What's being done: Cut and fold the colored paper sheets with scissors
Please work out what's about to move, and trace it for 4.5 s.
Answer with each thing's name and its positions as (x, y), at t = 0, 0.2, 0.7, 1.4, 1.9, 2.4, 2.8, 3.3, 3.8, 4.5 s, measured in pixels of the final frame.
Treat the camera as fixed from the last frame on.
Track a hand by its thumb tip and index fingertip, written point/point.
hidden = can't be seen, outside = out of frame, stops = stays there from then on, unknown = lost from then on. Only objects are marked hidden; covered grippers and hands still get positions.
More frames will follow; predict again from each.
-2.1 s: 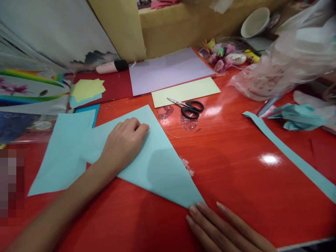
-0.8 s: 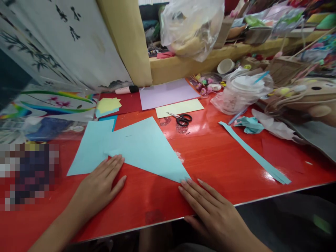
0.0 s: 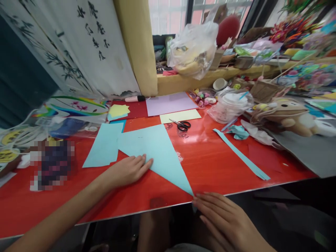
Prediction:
large folded light blue paper sheet: (155, 151) (156, 147) (136, 163) (141, 137) (149, 139) (147, 141) (148, 138) (145, 148) (149, 143) (157, 141)
left hand: (141, 166)/(151, 161) (144, 167)/(153, 165) (115, 149)/(117, 142) (121, 132)/(127, 131) (134, 132)/(138, 126) (133, 134)/(138, 128) (133, 134)/(137, 128) (141, 145)/(141, 130) (140, 144)/(144, 132) (144, 145)/(146, 146)
right hand: (205, 213)/(193, 202) (221, 224)/(207, 211) (198, 145)/(195, 147) (185, 134)/(189, 130) (182, 136)/(188, 134) (181, 132)/(175, 124) (181, 129)/(176, 119) (179, 130)/(176, 120) (180, 125)/(181, 121) (181, 129)/(183, 120)

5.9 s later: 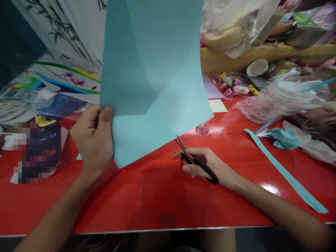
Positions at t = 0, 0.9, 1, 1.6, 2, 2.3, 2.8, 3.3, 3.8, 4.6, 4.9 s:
large folded light blue paper sheet: (152, 77) (156, 82) (156, 82) (158, 84) (159, 84) (158, 85) (157, 84) (157, 84) (157, 85) (160, 82) (163, 82)
left hand: (108, 108)/(113, 117) (110, 112)/(112, 129) (110, 111)/(111, 131) (111, 111)/(114, 126) (111, 111)/(113, 130) (110, 111)/(113, 127) (109, 110)/(114, 121) (108, 110)/(113, 122) (110, 110)/(112, 128) (112, 109)/(116, 122) (113, 111)/(118, 119)
right hand: (179, 171)/(176, 161) (182, 172)/(177, 163) (182, 172)/(176, 163) (183, 174)/(177, 163) (183, 172)/(178, 163) (182, 171)/(179, 164) (182, 168)/(180, 165) (182, 167)/(181, 166) (182, 165)/(183, 168) (181, 164)/(184, 169) (181, 168)/(181, 169)

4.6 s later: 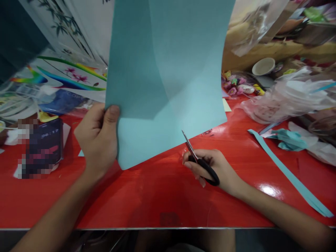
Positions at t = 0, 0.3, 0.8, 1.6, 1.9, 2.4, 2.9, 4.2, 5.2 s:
large folded light blue paper sheet: (164, 78) (167, 78) (175, 91) (174, 90) (174, 89) (176, 94) (176, 102) (176, 103) (170, 100)
left hand: (114, 106)/(118, 119) (116, 107)/(120, 116) (129, 113)/(128, 126) (128, 113)/(130, 122) (128, 113)/(130, 120) (128, 113)/(130, 119) (133, 116)/(131, 128) (136, 118)/(134, 131) (131, 113)/(129, 126)
right hand: (184, 163)/(186, 168) (184, 168)/(183, 168) (183, 168)/(184, 167) (183, 163)/(185, 166) (182, 165)/(186, 166) (182, 165)/(188, 168) (180, 167)/(193, 172) (181, 166)/(191, 170) (183, 161)/(188, 173)

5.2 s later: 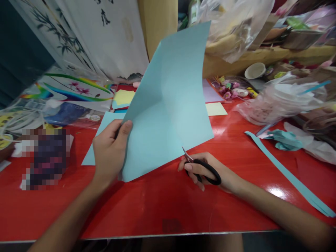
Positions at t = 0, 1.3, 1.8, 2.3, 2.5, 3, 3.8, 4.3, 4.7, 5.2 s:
large folded light blue paper sheet: (167, 109) (172, 127) (169, 128) (171, 129) (172, 130) (174, 131) (175, 126) stops
black-handled scissors: (194, 162) (200, 163) (202, 162) (201, 160) (201, 158) (201, 157) (200, 157) stops
left hand: (131, 123)/(130, 135) (141, 130)/(140, 142) (142, 129)/(140, 142) (144, 132)/(142, 143) (146, 134)/(145, 146) (148, 136)/(142, 151) (146, 135)/(145, 147) stops
right hand: (181, 166)/(187, 177) (191, 169)/(190, 178) (198, 170)/(193, 178) (197, 168)/(191, 175) (194, 167)/(198, 173) (191, 165)/(196, 171) (187, 164)/(195, 168) (184, 165)/(193, 169) stops

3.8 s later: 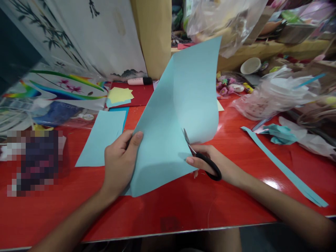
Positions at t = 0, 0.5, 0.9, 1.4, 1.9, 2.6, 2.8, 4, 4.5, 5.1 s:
large folded light blue paper sheet: (171, 123) (171, 125) (171, 125) (171, 125) (171, 124) (171, 124) (171, 125) (175, 132) (174, 133) (177, 138)
left hand: (141, 134)/(141, 146) (142, 134)/(142, 145) (141, 134)/(142, 144) (141, 134)/(142, 145) (141, 134)/(141, 145) (142, 134)/(141, 145) (142, 134)/(141, 145) (147, 137)/(146, 149) (148, 137)/(146, 149) (152, 138)/(152, 145)

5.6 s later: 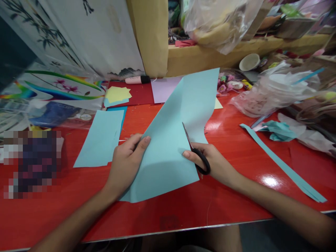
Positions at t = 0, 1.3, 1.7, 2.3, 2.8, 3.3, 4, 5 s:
large folded light blue paper sheet: (174, 137) (177, 144) (178, 146) (170, 141) (169, 149) (170, 168) (161, 174) (164, 171)
black-handled scissors: (193, 149) (196, 146) (196, 146) (195, 147) (221, 119) (204, 132) (196, 149) (192, 169)
left hand: (150, 138)/(150, 148) (155, 142)/(152, 154) (157, 143)/(151, 155) (151, 137)/(149, 146) (155, 141)/(160, 144) (163, 152)/(164, 148) (154, 139)/(157, 137) (160, 145)/(161, 138)
right hand: (181, 153)/(188, 161) (183, 150)/(189, 159) (184, 149)/(188, 156) (184, 152)/(191, 159) (212, 115)/(205, 113) (196, 141)/(195, 132) (183, 156)/(178, 150) (183, 184)/(187, 182)

